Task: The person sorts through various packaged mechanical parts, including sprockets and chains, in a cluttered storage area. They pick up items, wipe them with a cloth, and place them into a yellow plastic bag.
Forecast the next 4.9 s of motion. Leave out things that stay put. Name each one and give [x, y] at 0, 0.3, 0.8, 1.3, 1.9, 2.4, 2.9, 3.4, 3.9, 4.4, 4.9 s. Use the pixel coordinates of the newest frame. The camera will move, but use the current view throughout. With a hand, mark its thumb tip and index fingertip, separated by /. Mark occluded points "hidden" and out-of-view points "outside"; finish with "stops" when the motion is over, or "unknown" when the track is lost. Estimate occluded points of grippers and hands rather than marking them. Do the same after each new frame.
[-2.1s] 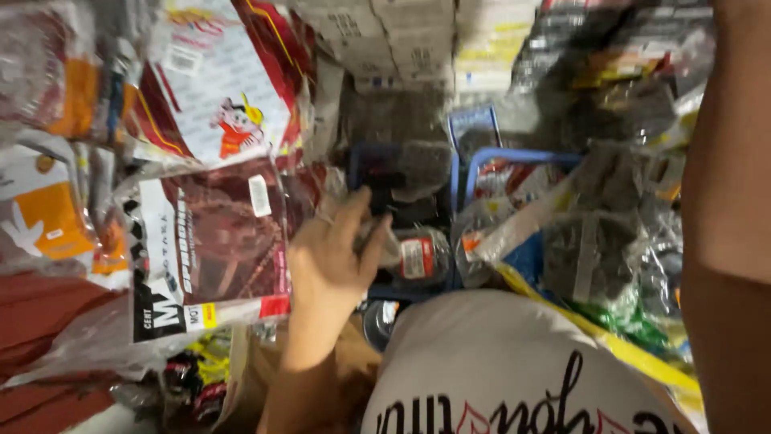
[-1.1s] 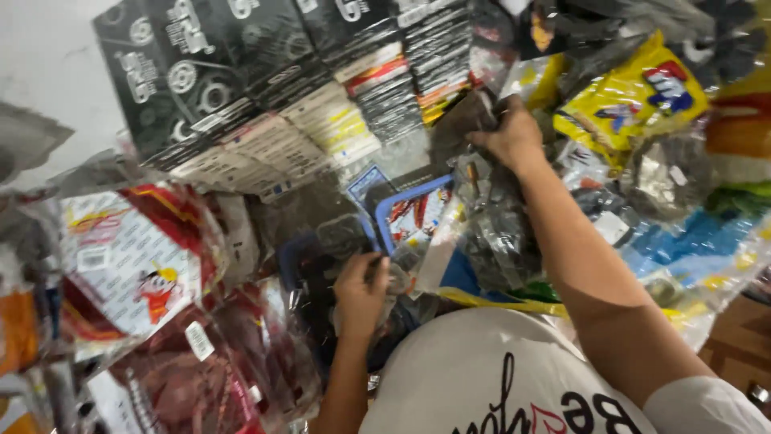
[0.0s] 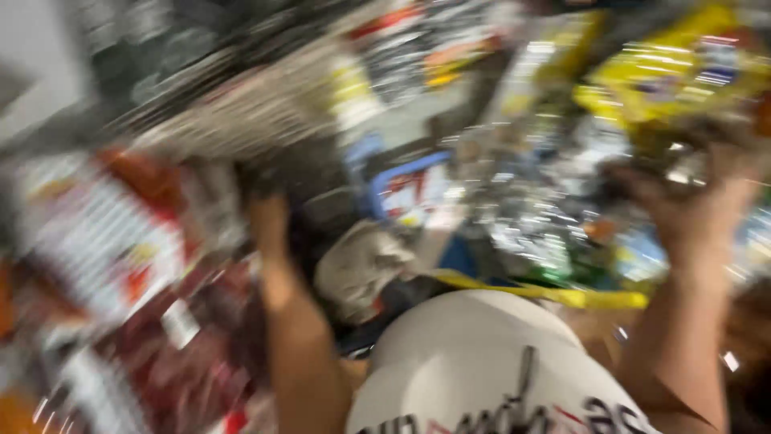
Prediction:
beige wiping cloth: [359, 268] [359, 268] [359, 268] [406, 287] [345, 268] stops
dark part in clear bag: [283, 178] [283, 182] [278, 240] [278, 240] hidden hidden hidden hidden hidden hidden hidden
dark part in shiny clear bag: [681, 157] [676, 141] hidden hidden [244, 175] [291, 180] hidden hidden hidden hidden hidden
black round part in clear bag: [530, 229] [530, 229] [530, 229] [530, 229] [496, 231] [476, 230] [262, 168] [292, 181] [310, 160] hidden hidden
bagged dark part with orange spots: [491, 164] [491, 164] [491, 164] [491, 164] [491, 164] [491, 164] [491, 164] [451, 139] [456, 199] [279, 180] [289, 159]
left hand: [280, 191]/[270, 199] [277, 203]/[259, 203] [345, 227]/[325, 216] [422, 289]/[397, 254] [252, 207]/[226, 188] [284, 192]/[263, 181] [268, 197]/[241, 185] [293, 204]/[265, 200] [436, 210]/[403, 164] [281, 206]/[263, 196] [273, 193]/[238, 179]
right hand: [627, 179]/[660, 140] [603, 171]/[674, 124] unknown

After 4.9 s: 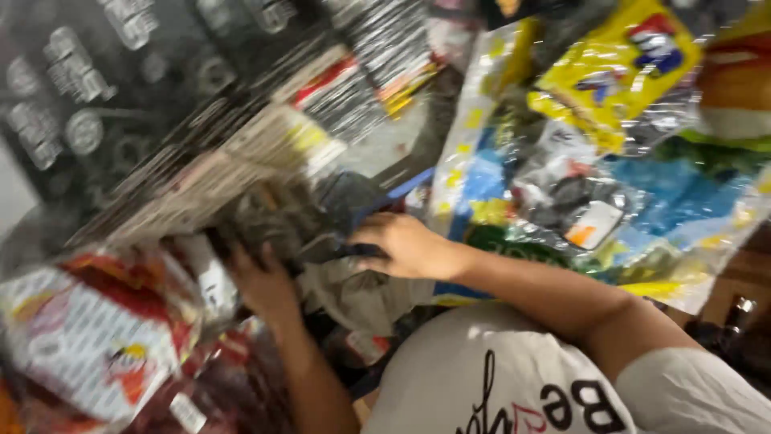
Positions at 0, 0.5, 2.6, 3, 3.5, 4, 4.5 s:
beige wiping cloth: [361, 295] [361, 295] hidden [460, 311] [405, 312] [415, 327] [405, 323]
bagged dark part with orange spots: [277, 215] [327, 188] hidden hidden hidden hidden hidden
bagged black part with orange and white label: [581, 211] [605, 200] [280, 247] stops
yellow printed parts packet: [617, 70] [617, 70] [617, 70] [634, 54] [580, 109] [376, 292] [331, 221]
left hand: [270, 249]/[234, 244] [525, 225]/[520, 174] [681, 397]/[667, 320] [456, 329]/[458, 298] [402, 326]/[397, 284] [393, 299]/[384, 275] [382, 290]/[387, 277]
right hand: [357, 266]/[350, 242] [606, 221]/[644, 170] [571, 147]/[582, 132] [631, 103]/[728, 58] [585, 165]/[620, 147] [407, 295]/[409, 286] [355, 241]/[335, 220]

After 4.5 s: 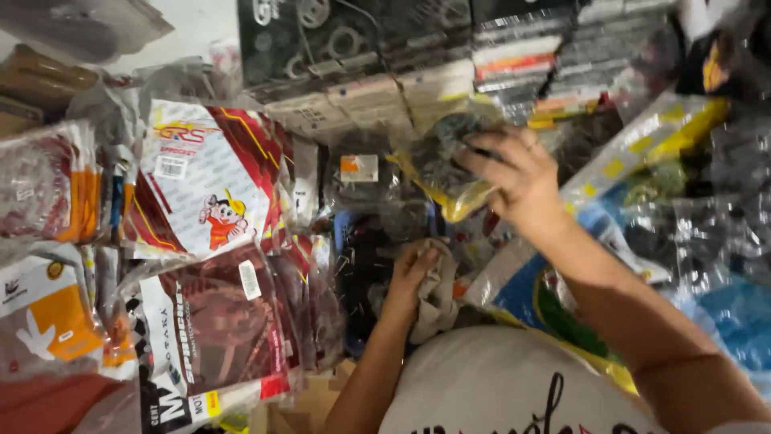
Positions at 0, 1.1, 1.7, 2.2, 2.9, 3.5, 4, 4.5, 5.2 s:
beige wiping cloth: [434, 292] [435, 273] [533, 266] [620, 269] [457, 254] [459, 262] [460, 259] [462, 261] [468, 264]
yellow printed parts packet: [452, 157] [474, 143] [474, 143] [474, 143] hidden hidden hidden hidden hidden
bagged black rubber damper: hidden outside outside [639, 213] [554, 167] [469, 163] [452, 162] [468, 156] [465, 161]
bagged black rubber damper: hidden hidden [686, 233] [686, 233] [686, 233] [686, 233] [686, 233] [686, 233] [636, 255]
left hand: [437, 250]/[440, 244] [424, 235]/[441, 225] [553, 229]/[553, 223] [629, 278]/[662, 251] [475, 269]/[477, 238] [488, 280]/[489, 252] [490, 274]/[485, 248] [480, 273]/[483, 246] [493, 274]/[489, 252]
right hand: [471, 184]/[458, 157] [683, 171]/[693, 153] [762, 231]/outside [618, 262]/[635, 217] [586, 182]/[570, 170] [482, 164]/[476, 131] [467, 154]/[461, 131] [461, 187]/[465, 162] [635, 257]/[685, 238]

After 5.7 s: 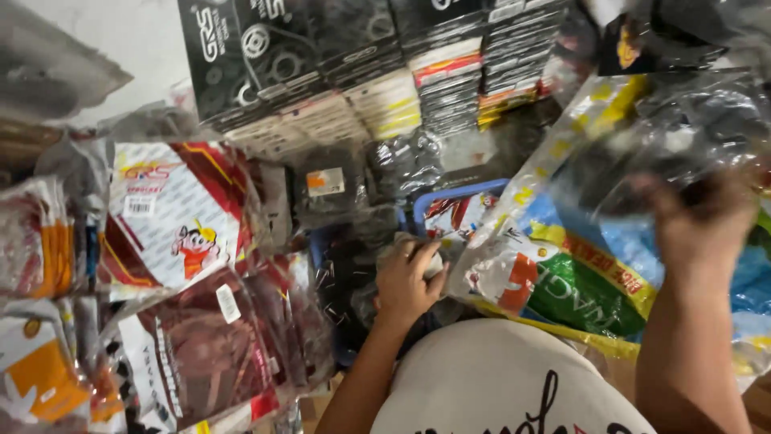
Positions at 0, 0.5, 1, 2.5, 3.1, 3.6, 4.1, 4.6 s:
beige wiping cloth: [412, 256] [378, 231] [376, 190] [410, 291] [418, 250] [530, 222] [517, 242] [458, 244]
bagged black rubber damper: [614, 178] [407, 171] [424, 154] [393, 174] hidden hidden hidden hidden
bagged black damper with white centre: [705, 121] [705, 121] [705, 121] [463, 193] [401, 159] stops
bagged black segmented damper: outside outside outside hidden hidden outside [757, 171] [482, 244]
left hand: [444, 265]/[436, 240] [397, 221]/[376, 202] [429, 173]/[439, 154] [385, 255]/[375, 228] [414, 229]/[412, 196] [530, 236]/[529, 200] [520, 231]/[529, 206] [461, 251]/[451, 220]
right hand: [640, 184]/[670, 167] [415, 169]/[428, 157] [555, 196]/[550, 189] [497, 187]/[505, 190] [483, 174]/[490, 160] outside [722, 203]/[743, 200] [490, 272]/[495, 254]

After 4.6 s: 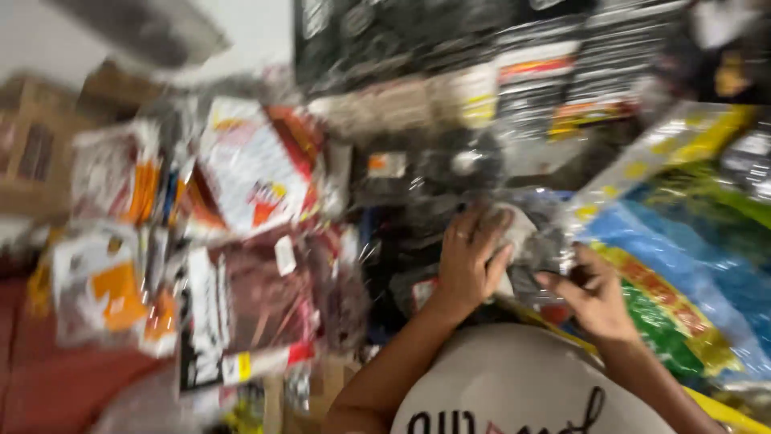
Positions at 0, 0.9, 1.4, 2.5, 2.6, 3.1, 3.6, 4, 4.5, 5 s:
beige wiping cloth: [512, 239] [509, 222] [505, 211] [484, 212] [477, 237] [448, 300] [397, 248] [419, 234] [461, 242] [565, 240]
bagged black segmented damper: [536, 247] [509, 154] [500, 142] [509, 149] stops
bagged black part with red label: outside outside outside [548, 260] [553, 265] [425, 215] [415, 147] [423, 145] stops
large bagged black segmented damper: hidden hidden hidden hidden hidden hidden outside outside outside [608, 205]
left hand: [513, 247]/[512, 214] [513, 211]/[510, 184] [508, 197]/[512, 162] [481, 188]/[486, 160] [469, 208]/[475, 200] [424, 244]/[418, 239] [431, 143]/[419, 144] [429, 161]/[430, 163] [459, 205]/[464, 201] [604, 288]/[634, 257]
right hand: [535, 279]/[546, 264] [528, 170]/[535, 178] [702, 172]/[739, 165] [584, 279]/[570, 247] [584, 278]/[569, 248] [525, 268]/[517, 247] [741, 236]/[741, 237] outside outside [590, 270]/[606, 244]

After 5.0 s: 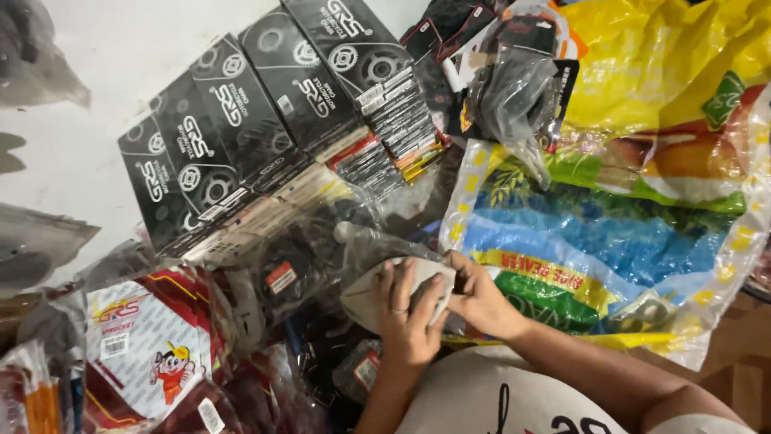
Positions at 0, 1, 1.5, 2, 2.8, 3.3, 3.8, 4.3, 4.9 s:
beige wiping cloth: [398, 293] [356, 358] [353, 334] [350, 339] [356, 337] [361, 300] [362, 334] [373, 340] [373, 386]
large bagged black segmented damper: [392, 259] [308, 288] [324, 235] [323, 257] stops
bunch of bagged parts with black and orange cards: [518, 84] [518, 84] [518, 84] [503, 68] [489, 60] [534, 152] [425, 309] [418, 274] [412, 327]
left hand: [448, 308]/[442, 277] [327, 316]/[317, 306] [321, 285]/[317, 284] [327, 310]/[334, 309] [332, 314]/[337, 310] [362, 287]/[358, 281] [387, 350]/[366, 310] [388, 300]/[378, 295] [398, 360]/[385, 333]
right hand: [436, 299]/[431, 274] [332, 304]/[338, 287] [434, 228]/[426, 213] [497, 87]/[545, 59] [502, 60]/[513, 69] [567, 175]/[567, 159] [459, 326]/[455, 276] [441, 276]/[446, 267] [443, 300]/[444, 274]

